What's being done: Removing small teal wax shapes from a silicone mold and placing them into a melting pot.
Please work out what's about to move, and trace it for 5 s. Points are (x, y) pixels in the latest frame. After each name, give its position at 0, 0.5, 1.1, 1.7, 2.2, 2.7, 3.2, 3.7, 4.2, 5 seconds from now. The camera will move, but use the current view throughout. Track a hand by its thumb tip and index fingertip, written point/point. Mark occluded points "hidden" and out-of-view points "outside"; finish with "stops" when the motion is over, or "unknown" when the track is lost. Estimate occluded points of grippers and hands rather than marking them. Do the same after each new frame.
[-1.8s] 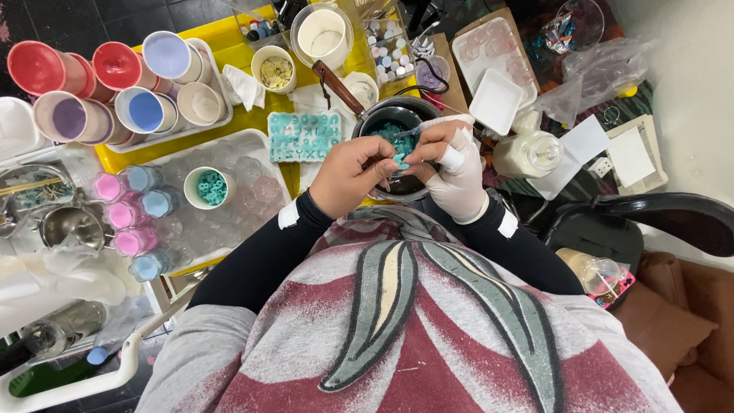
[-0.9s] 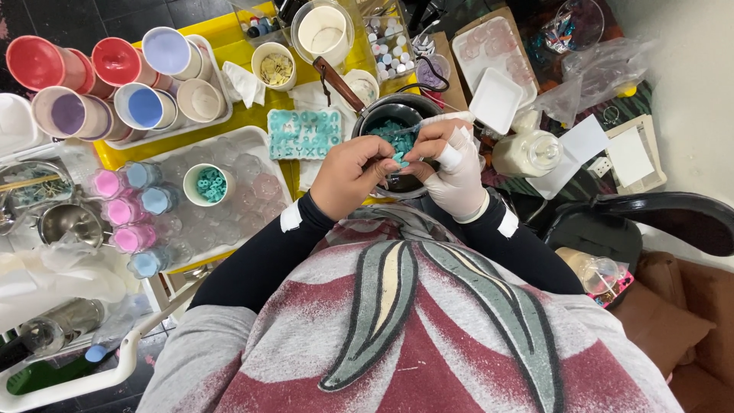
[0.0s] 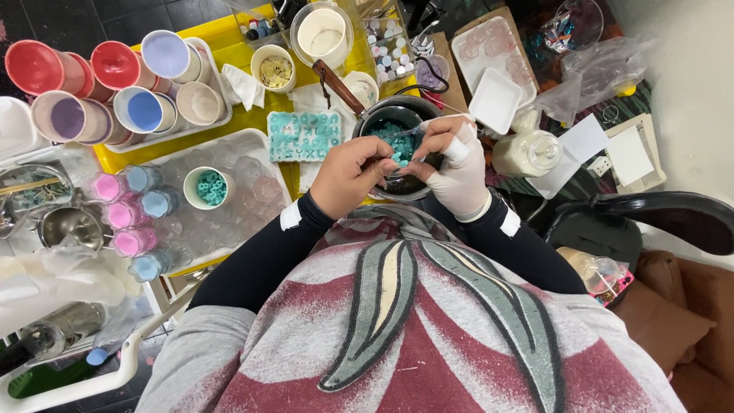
right hand: (400, 170)/(419, 157) (399, 167)/(411, 154) (415, 160)/(423, 154) (405, 163)/(406, 153) (405, 166)/(408, 156) (407, 161)/(408, 152) (407, 165)/(406, 154) (417, 158)/(415, 155) (405, 172)/(397, 155) (402, 166)/(399, 155)

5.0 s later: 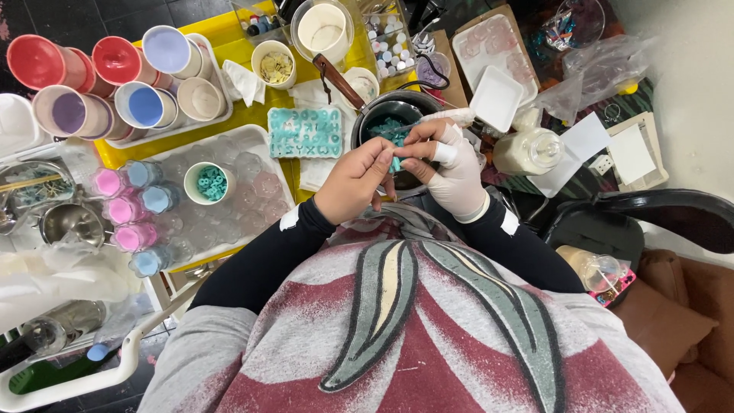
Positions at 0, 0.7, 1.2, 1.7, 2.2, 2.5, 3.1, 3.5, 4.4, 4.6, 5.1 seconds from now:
small teal wax letter: (396, 164) (398, 168) (396, 169) (399, 172) (384, 170) (377, 171) (370, 162) (378, 154) (390, 166) (389, 166) (320, 188)
left hand: (389, 153)/(399, 162) (396, 158)/(401, 169) (393, 158)/(397, 169) (395, 162)/(395, 174) (378, 162)/(379, 169) (371, 164)/(373, 171) (360, 156)/(364, 163) (367, 147)/(374, 156) (382, 160)/(388, 166) (381, 161)/(390, 163) (314, 191)/(323, 184)
right hand: (402, 165)/(400, 154) (401, 164)/(404, 158) (403, 171)/(402, 159) (405, 158)/(407, 145) (402, 149)/(409, 138) (398, 152)/(403, 140) (395, 144)/(396, 139) (375, 176)/(372, 139) (388, 174)/(389, 154) (389, 171)/(395, 158) (404, 128)/(424, 121)

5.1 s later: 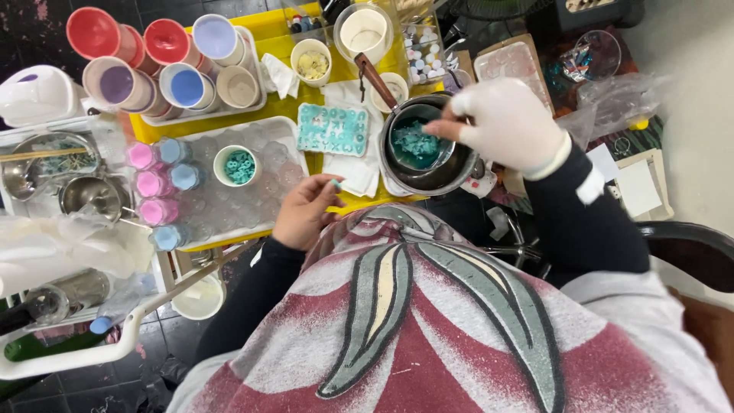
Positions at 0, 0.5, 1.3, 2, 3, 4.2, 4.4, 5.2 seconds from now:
small teal wax letter: (337, 186) (289, 185) (329, 186) (345, 185) (373, 168) (381, 167) (379, 167) (421, 174)
thin metal rod with ball end: hidden hidden hidden (542, 152) (485, 154) (537, 177) (567, 173) (584, 150)
left hand: (332, 188)/(340, 182) (284, 188)/(289, 190) (319, 188)/(330, 186) (336, 186)/(343, 187) (363, 166)/(368, 171) (373, 166)/(377, 170) (369, 164)/(375, 167) (412, 164)/(422, 172)
right hand: (429, 132)/(450, 127) (339, 174)/(341, 172) (364, 170)/(355, 164) (553, 160)/(539, 154) (465, 155)/(469, 154) (559, 178)/(540, 184) (599, 170)/(573, 177) (632, 149)/(608, 154)

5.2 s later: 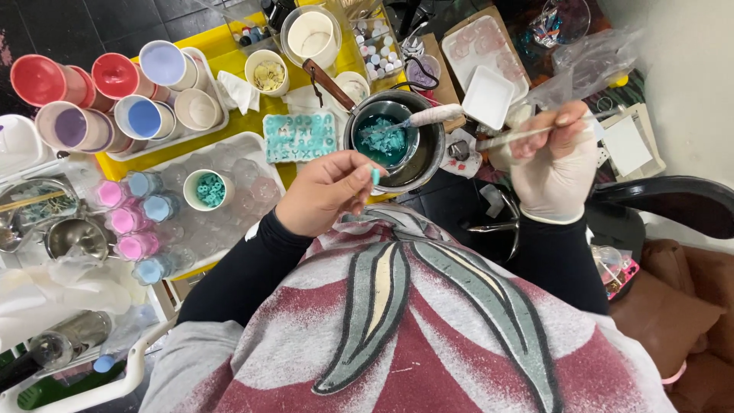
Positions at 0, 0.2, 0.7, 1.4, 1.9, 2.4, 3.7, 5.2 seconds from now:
small teal wax letter: (375, 176) (387, 184) (382, 195) (391, 209) (392, 211) (388, 208) (394, 219) (374, 173)
thin metal rod with ball end: (534, 131) (501, 138) (458, 117) (457, 119) (456, 115) (465, 115) (446, 126) (525, 208)
left hand: (363, 167)/(376, 173) (376, 173)/(379, 184) (373, 183)/(375, 198) (383, 197)/(386, 210) (385, 199)/(388, 212) (382, 196)/(384, 209) (387, 209)/(387, 219) (368, 179)/(367, 179)
right hand: (579, 125)/(558, 133) (553, 112)/(529, 129) (491, 90)/(466, 119) (487, 90)/(466, 118) (489, 80)/(467, 109) (497, 87)/(476, 111) (476, 86)/(456, 118) (560, 226)/(536, 208)

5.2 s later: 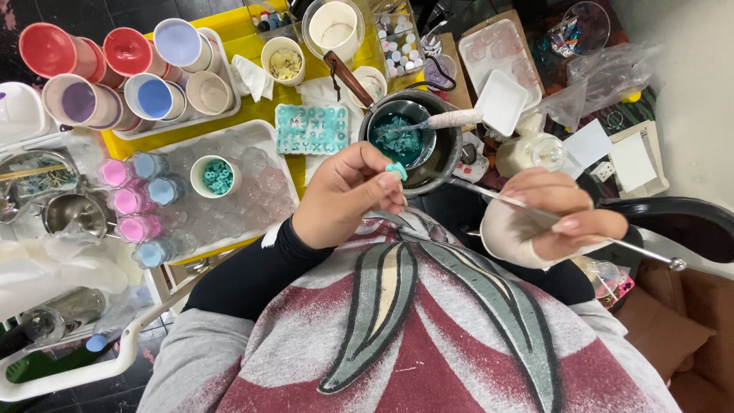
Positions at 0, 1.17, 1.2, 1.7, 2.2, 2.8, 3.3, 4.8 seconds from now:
small teal wax letter: (396, 171) (417, 206) (417, 206) (417, 217) (418, 217) (408, 186) (402, 180) (415, 179)
thin metal rod with ball end: (550, 218) (503, 139) (504, 136) (492, 127) (483, 131) (506, 156) (466, 154) (529, 148)
left hand: (389, 177)/(388, 177) (406, 196)/(408, 206) (407, 197)/(408, 207) (408, 207)/(407, 217) (409, 207)/(410, 214) (400, 187)/(394, 194) (396, 181)/(385, 189) (410, 181)/(401, 187)
right hand: (586, 238)/(563, 219) (548, 112)/(513, 135) (548, 111)/(514, 134) (533, 91)/(504, 119) (520, 95)/(495, 125) (498, 151)/(489, 155) (449, 152)/(446, 155) (546, 141)/(529, 147)

